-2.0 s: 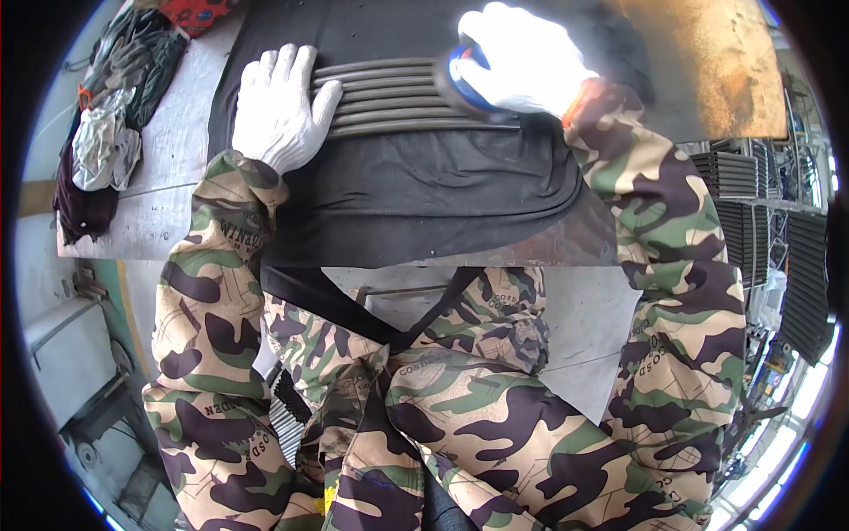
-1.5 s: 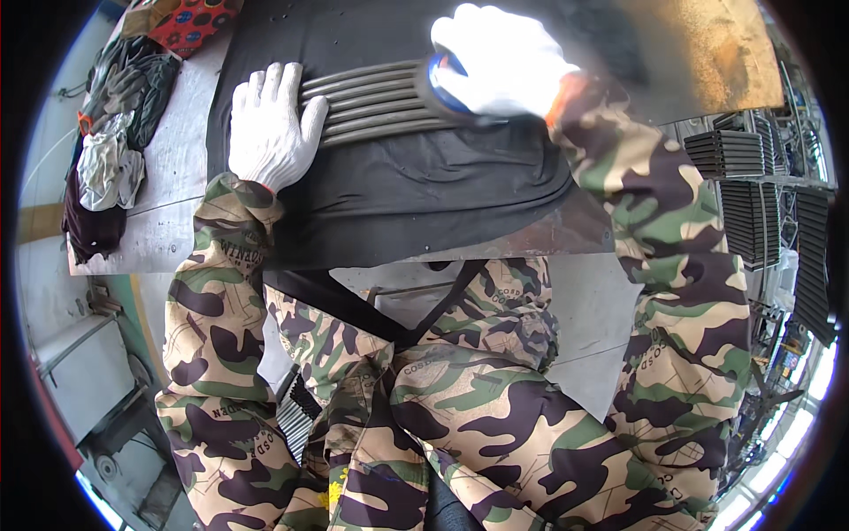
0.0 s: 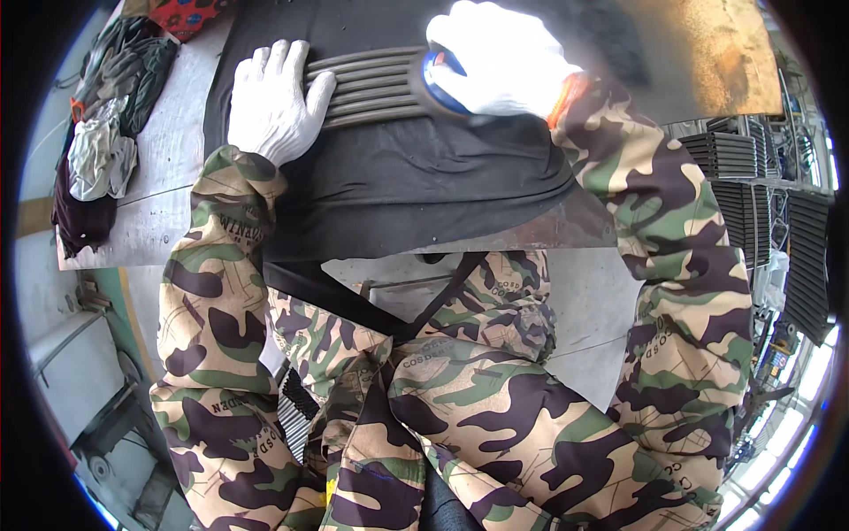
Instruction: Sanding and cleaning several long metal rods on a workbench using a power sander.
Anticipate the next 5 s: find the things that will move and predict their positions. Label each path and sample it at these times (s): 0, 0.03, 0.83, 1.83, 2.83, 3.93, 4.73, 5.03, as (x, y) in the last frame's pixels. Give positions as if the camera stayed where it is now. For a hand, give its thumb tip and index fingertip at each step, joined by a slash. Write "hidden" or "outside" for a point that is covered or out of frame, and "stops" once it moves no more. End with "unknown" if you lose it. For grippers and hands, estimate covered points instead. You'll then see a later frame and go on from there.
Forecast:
blue round power sander: (452, 80) (454, 78) (412, 73) (405, 48) (476, 58) (462, 54) (455, 62) (462, 59)
left hand: (322, 72)/(300, 40) (322, 70)/(300, 37) (322, 63)/(303, 30) (324, 64)/(307, 35) (317, 56)/(297, 27) (307, 82)/(287, 46) (318, 89)/(294, 59) (324, 91)/(301, 62)
right hand: (440, 49)/(450, 30) (442, 51)/(451, 32) (406, 43)/(414, 19) (381, 23)/(396, 2) (467, 37)/(479, 17) (450, 31)/(458, 12) (443, 44)/(442, 23) (450, 44)/(450, 23)

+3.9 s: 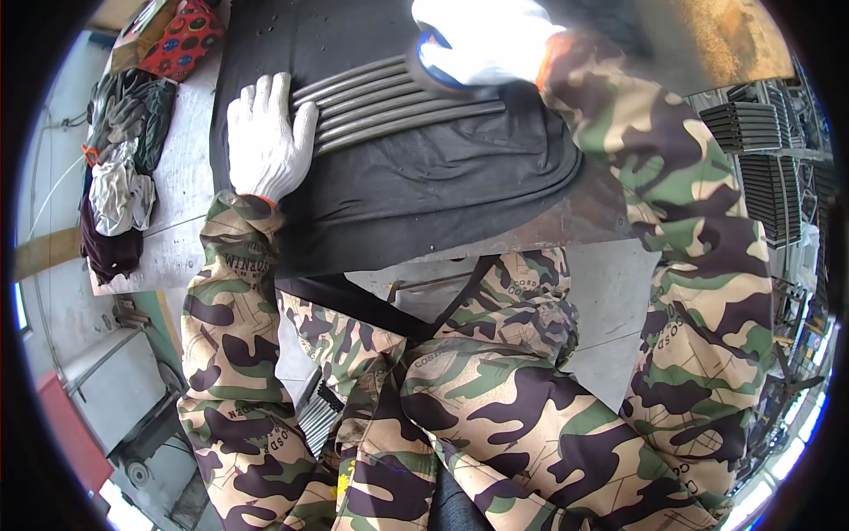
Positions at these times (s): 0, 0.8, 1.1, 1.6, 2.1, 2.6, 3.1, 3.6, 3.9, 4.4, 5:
blue round power sander: (444, 60) (441, 68) (449, 64) (450, 81) (421, 94) (410, 87) (451, 60) (441, 93) (448, 94) (414, 92) (400, 113)
bunch of long metal rods: (367, 102) (366, 109) (365, 111) (367, 113) (364, 118) (361, 118) (381, 106) (371, 115) (362, 118) stops
left hand: (306, 107)/(282, 76) (317, 113)/(290, 88) (323, 114)/(297, 90) (330, 112)/(297, 84) (335, 110)/(300, 82) (332, 113)/(300, 85) (325, 106)/(297, 74) (318, 117)/(292, 84) (306, 122)/(282, 89) stops
right hand: (427, 39)/(433, 18) (426, 52)/(422, 31) (434, 51)/(431, 29) (434, 66)/(432, 44) (407, 75)/(407, 53) (397, 74)/(396, 50) (433, 46)/(432, 25) (429, 71)/(431, 49) (437, 72)/(434, 53) (403, 76)/(400, 56) (382, 93)/(379, 71)

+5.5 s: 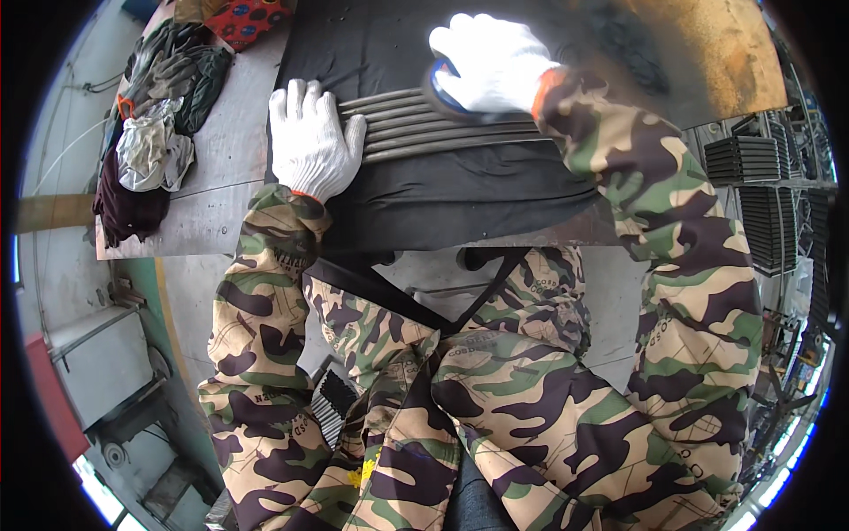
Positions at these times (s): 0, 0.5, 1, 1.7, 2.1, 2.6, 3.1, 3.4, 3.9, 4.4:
blue round power sander: (459, 85) (514, 88) (502, 88) (483, 110) (472, 92) (453, 104) (446, 110) (445, 103) hidden hidden
bunch of long metal rods: (405, 123) (418, 118) (418, 126) (410, 125) (411, 125) (409, 123) (406, 115) (408, 112) (388, 118) (394, 110)
left hand: (352, 116)/(329, 85) (349, 109)/(329, 74) (349, 126)/(329, 89) (357, 121)/(334, 85) (359, 119)/(338, 83) (363, 114)/(341, 81) (360, 94)/(338, 67) (371, 97)/(349, 68) (340, 93)/(325, 60) (339, 100)/(326, 65)
right hand: (444, 71)/(445, 51) (507, 78)/(507, 56) (493, 74)/(493, 55) (478, 88)/(478, 68) (458, 78)/(459, 57) (441, 81)/(441, 59) (436, 88)/(437, 65) (436, 80)/(437, 59) (417, 77)/(410, 60) (428, 79)/(425, 64)

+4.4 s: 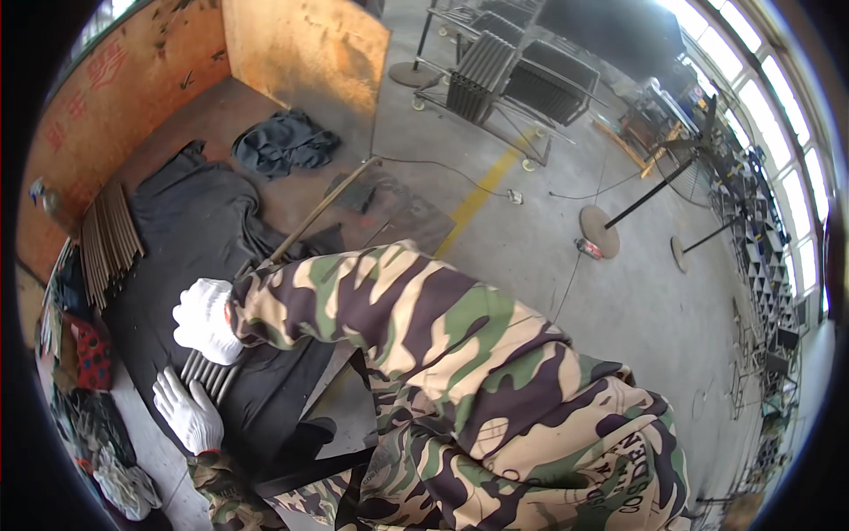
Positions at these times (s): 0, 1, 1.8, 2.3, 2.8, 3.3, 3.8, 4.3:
blue round power sander: hidden hidden (246, 299) (250, 301) (242, 314) (240, 323) (229, 348) (225, 357)
bunch of long metal rods: (219, 360) (230, 349) (234, 355) (234, 356) (232, 362) (229, 366) (224, 372) (241, 376)
left hand: (188, 384)/(163, 369) (201, 379)/(176, 361) (209, 389)/(179, 376) (212, 391)/(181, 374) (213, 389)/(182, 372) (212, 383)/(182, 372) (202, 388)/(177, 376) (221, 396)/(189, 382)
right hand: (199, 343)/(192, 332) (218, 303)/(212, 290) (234, 295)/(223, 285) (237, 298)/(224, 285) (229, 307)/(215, 296) (225, 315)/(210, 303) (217, 345)/(205, 331) (215, 358)/(206, 343)

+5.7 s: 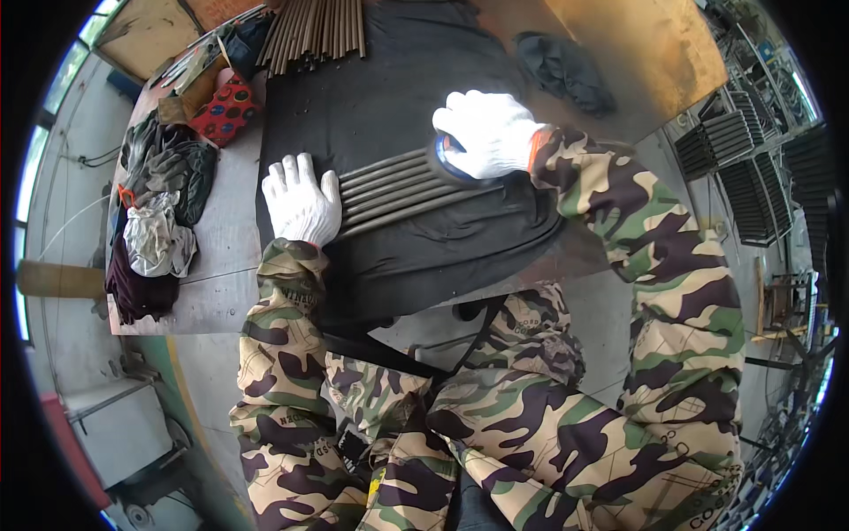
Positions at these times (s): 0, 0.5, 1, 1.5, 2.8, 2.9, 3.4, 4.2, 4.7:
blue round power sander: (458, 154) (458, 173) (458, 175) (458, 171) (414, 186) (408, 193) (400, 197) (411, 194) (439, 176)
bunch of long metal rods: (387, 189) (385, 201) (385, 205) (391, 209) (386, 206) (382, 202) (381, 195) (391, 195) (394, 197)
left hand: (326, 175)/(301, 155) (326, 194)/(306, 171) (331, 204)/(306, 178) (343, 214)/(313, 184) (343, 193)/(313, 170) (341, 188)/(311, 165) (344, 177)/(311, 158) (355, 180)/(319, 159) (350, 185)/(323, 165)
right hand: (449, 146)/(447, 132) (454, 157)/(444, 140) (452, 165)/(446, 145) (451, 160)/(443, 138) (402, 175)/(393, 154) (399, 183)/(391, 163) (390, 187)/(386, 168) (402, 181)/(396, 166) (428, 165)/(424, 143)

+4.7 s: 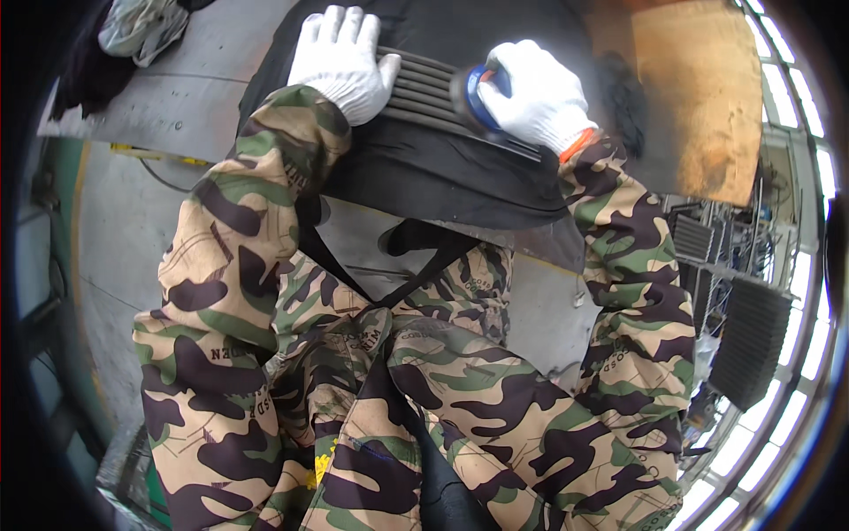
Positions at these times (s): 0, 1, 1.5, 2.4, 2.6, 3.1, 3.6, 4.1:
blue round power sander: (488, 100) (504, 106) (516, 109) (467, 86) (464, 75) (591, 87) (608, 91) (630, 98)
bunch of long metal rods: (424, 92) (403, 81) (406, 84) (413, 104) (417, 113) (420, 121) (420, 121) (432, 106)
left hand: (388, 54)/(371, 18) (341, 41)/(346, 26) (344, 46)/(347, 34) (355, 83)/(342, 36) (358, 108)/(342, 48) (318, 141)/(323, 51) (320, 142)/(305, 52) (318, 124)/(310, 36)
right hand: (486, 84)/(493, 62) (501, 85)/(511, 72) (509, 89)/(520, 74) (458, 64)/(460, 42) (448, 54)/(453, 31) (596, 71)/(608, 67) (594, 85)/(618, 68) (529, 132)/(548, 97)

